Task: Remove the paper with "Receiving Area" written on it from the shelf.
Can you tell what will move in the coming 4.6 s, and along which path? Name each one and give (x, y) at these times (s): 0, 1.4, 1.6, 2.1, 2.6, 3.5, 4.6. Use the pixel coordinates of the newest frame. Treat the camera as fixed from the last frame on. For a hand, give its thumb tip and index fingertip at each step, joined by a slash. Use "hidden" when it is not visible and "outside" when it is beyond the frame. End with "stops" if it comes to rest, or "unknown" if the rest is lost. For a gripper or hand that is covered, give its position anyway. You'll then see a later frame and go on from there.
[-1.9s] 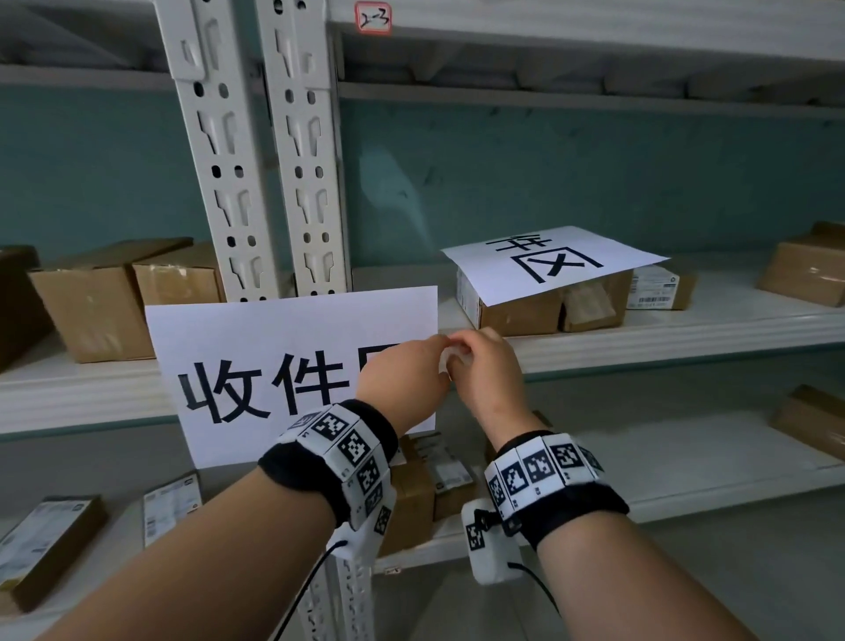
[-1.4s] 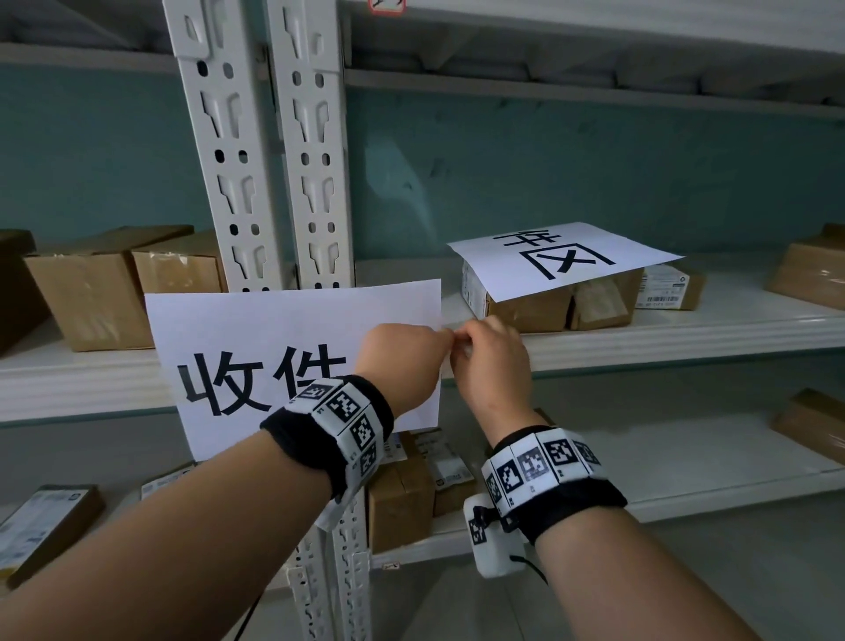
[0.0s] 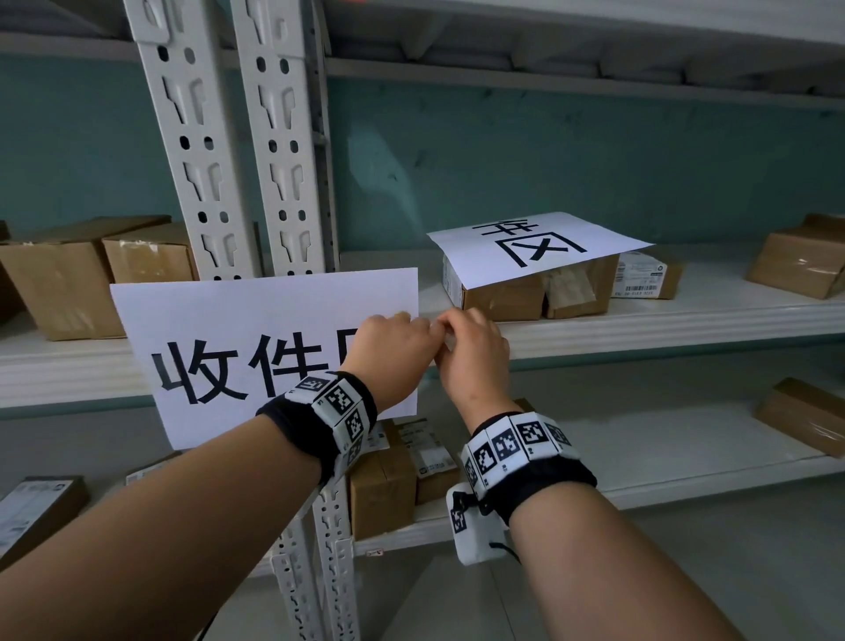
left hand: (409, 350)/(423, 334) (423, 332)/(430, 324) (423, 334)/(431, 321) (426, 333)/(432, 327) (417, 327)/(423, 326) (408, 335)/(417, 352) (415, 335)/(421, 342)

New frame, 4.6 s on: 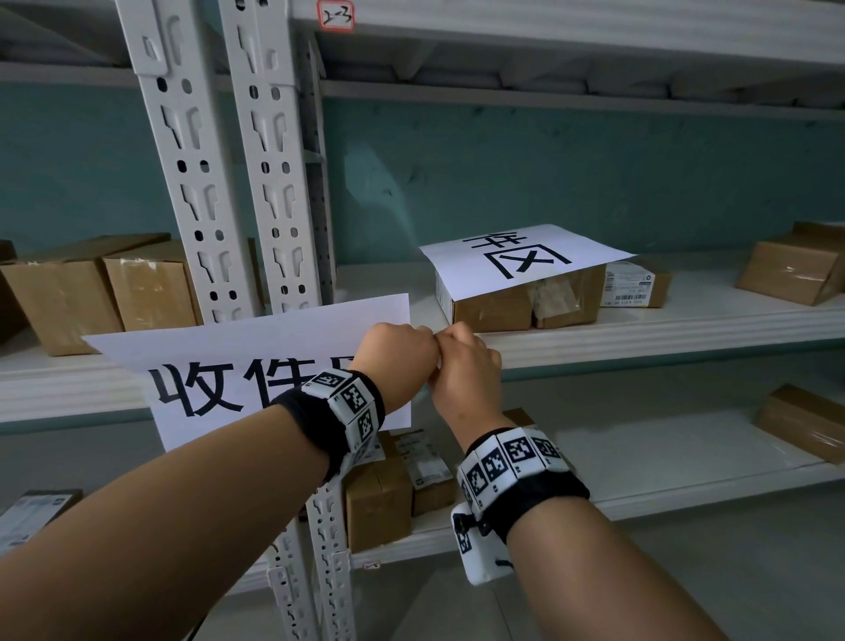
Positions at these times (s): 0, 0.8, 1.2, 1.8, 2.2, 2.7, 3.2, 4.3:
white paper sign printed 收件区 (Receiving Area): (267, 370) (267, 370) (267, 370) (267, 370) (267, 370) (267, 370) (267, 370) (261, 389)
left hand: (406, 346)/(413, 353) (407, 348)/(417, 351) (408, 352)/(417, 358) (405, 355)/(412, 364) (404, 357)/(412, 367) (405, 360)/(410, 372) (406, 366)/(409, 377) (407, 376)/(411, 381)
right hand: (433, 358)/(427, 349) (441, 350)/(432, 360) (438, 356)/(430, 361) (430, 365)/(431, 365) (430, 364)/(431, 366) (428, 370)/(428, 368) (428, 372)/(426, 367) (445, 384)/(437, 362)

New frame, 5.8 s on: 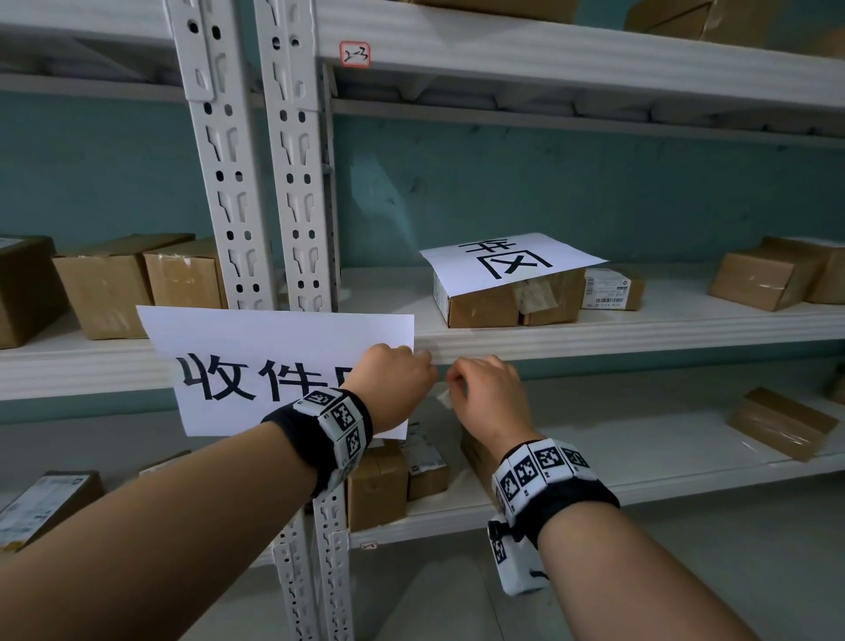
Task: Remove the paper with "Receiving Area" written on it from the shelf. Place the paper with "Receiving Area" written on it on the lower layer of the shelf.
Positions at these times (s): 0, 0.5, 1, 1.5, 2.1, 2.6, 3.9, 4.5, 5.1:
white paper sign printed 收件区 (Receiving Area): (288, 370) (287, 372) (291, 381) (296, 398) (299, 388) (280, 424) (315, 409) (313, 387) (282, 378)
left hand: (406, 374)/(413, 375) (402, 398)/(431, 357) (318, 419)/(334, 388) (199, 406)/(187, 390) (211, 394)/(188, 383) (184, 394)/(169, 383) (172, 392)/(189, 398) (164, 397)/(174, 406) (163, 401)/(176, 399)
right hand: (451, 377)/(447, 379) (458, 378)/(450, 366) (433, 406)/(438, 417) (387, 420)/(405, 426) (372, 417)/(401, 401) (259, 349)/(262, 317) (155, 347)/(157, 345) (149, 355)/(152, 358) (145, 364)/(150, 356)

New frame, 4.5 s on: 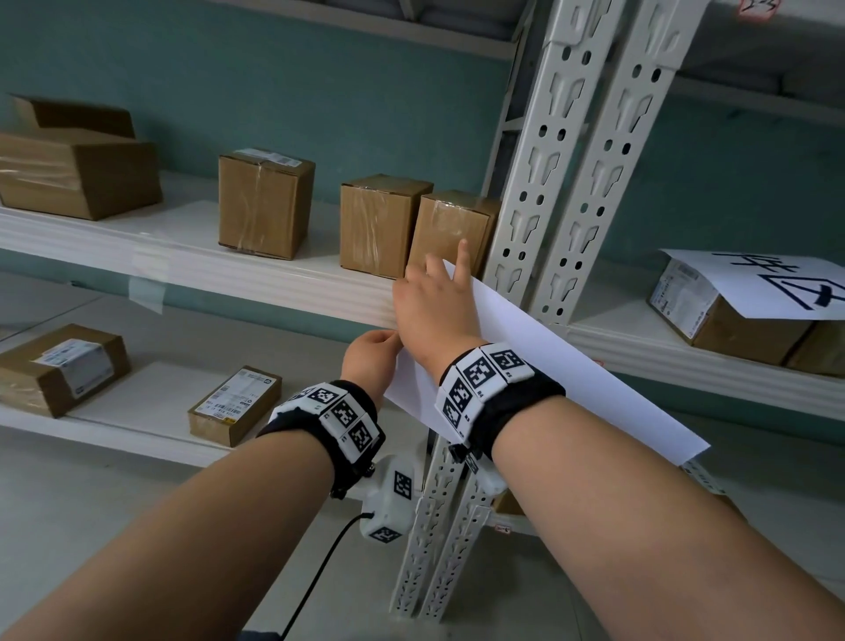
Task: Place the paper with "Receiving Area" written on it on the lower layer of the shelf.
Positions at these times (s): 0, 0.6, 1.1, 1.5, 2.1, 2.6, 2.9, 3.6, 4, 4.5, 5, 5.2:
white paper sign printed 收件区 (Receiving Area): (541, 370) (509, 352) (490, 353) (440, 394) (433, 401) (431, 403) (433, 405) (431, 410) (436, 406) (480, 424) (561, 465) (553, 485)
left hand: (398, 339)/(410, 351) (398, 343)/(411, 344) (396, 344)/(409, 344) (397, 340)/(408, 344) (395, 346)/(407, 349) (397, 349)/(404, 354) (396, 349)/(405, 356) (386, 355)/(395, 358) (386, 355)/(397, 361) (411, 345)/(415, 357) (495, 369)/(494, 376) (523, 375)/(522, 380)
right hand: (411, 299)/(404, 301) (406, 306)/(400, 298) (404, 309)/(402, 298) (409, 313)/(406, 307) (406, 320)/(404, 310) (399, 323)/(404, 309) (399, 323)/(400, 308) (409, 325)/(399, 314) (396, 325)/(388, 312) (465, 311)/(448, 311) (605, 366)/(632, 329) (645, 426)/(675, 398)

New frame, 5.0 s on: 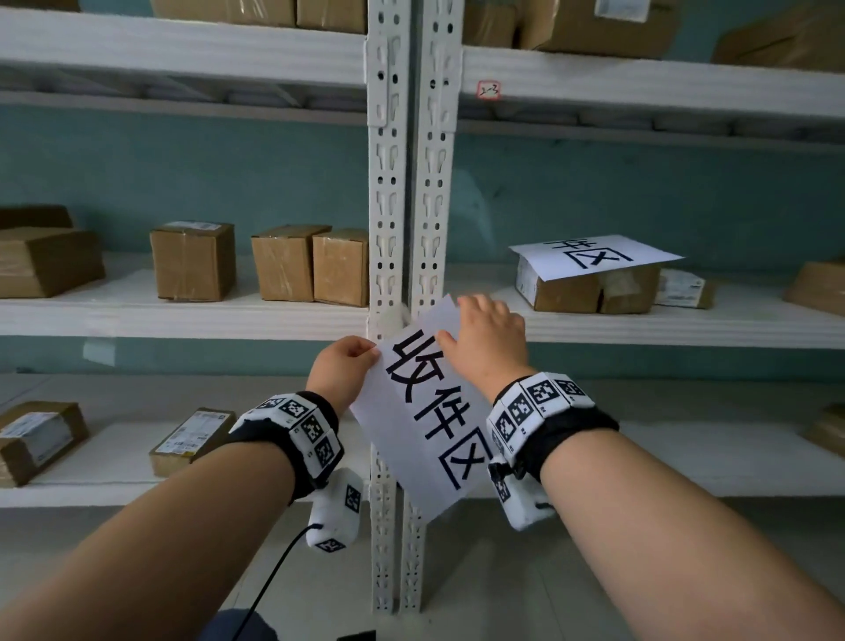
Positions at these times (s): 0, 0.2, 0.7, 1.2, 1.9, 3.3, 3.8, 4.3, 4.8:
white paper sign printed 收件区 (Receiving Area): (430, 403) (423, 415) (432, 465) (469, 434) (479, 415) (546, 485) (574, 451) (569, 431) (571, 441)
left hand: (374, 346)/(377, 352) (388, 343)/(392, 349) (426, 335)/(439, 337) (424, 326)/(437, 325) (432, 301)/(448, 304) (483, 443)/(465, 411) (521, 429)/(521, 407) (526, 409)/(525, 388) (527, 416)/(519, 403)
right hand: (440, 326)/(461, 300) (476, 361)/(503, 343) (511, 411)/(507, 388) (527, 401)/(519, 381) (547, 406)/(537, 392) (617, 456)/(611, 463) (639, 436)/(632, 444) (632, 422)/(628, 417) (640, 432)/(636, 432)

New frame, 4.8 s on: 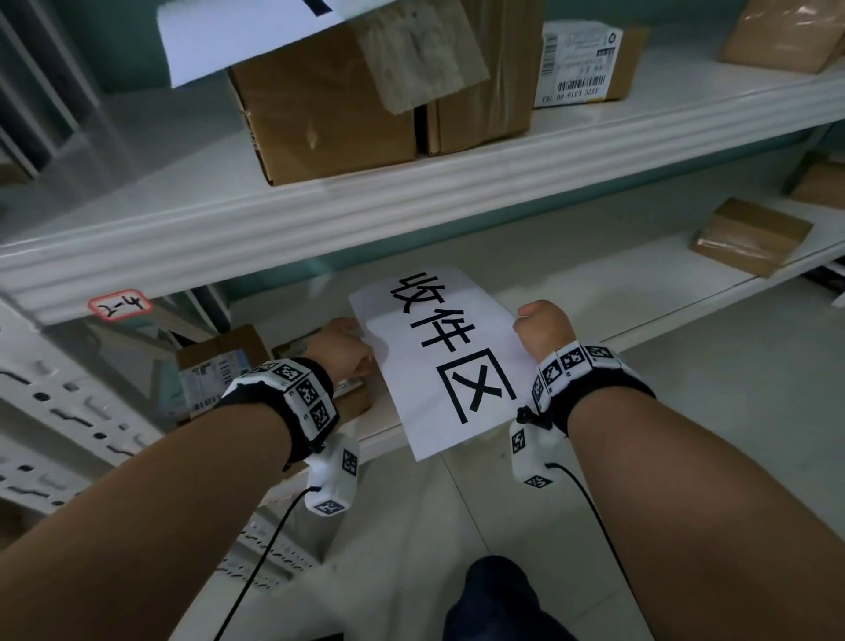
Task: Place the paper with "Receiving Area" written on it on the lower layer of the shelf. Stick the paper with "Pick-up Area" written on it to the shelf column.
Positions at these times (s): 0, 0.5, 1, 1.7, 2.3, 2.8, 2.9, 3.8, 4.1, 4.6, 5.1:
white paper sign printed 取件区 (Pick-up Area): (257, 26) (257, 26) (257, 26) (257, 26) (399, 40) (378, 63) (380, 67) (295, 275) (183, 234) (213, 231) (228, 301)
left hand: (370, 352)/(361, 327) (342, 318)/(329, 288) (226, 302)/(235, 278) (55, 248)/(87, 216) (109, 240)/(141, 220) outside/(102, 168) outside/(143, 225) unknown
right hand: (531, 326)/(525, 322) (527, 285)/(512, 268) (521, 242)/(501, 218) outside/(451, 60) (407, 17)/(391, 14) outside outside (568, 621)/(534, 607) unknown

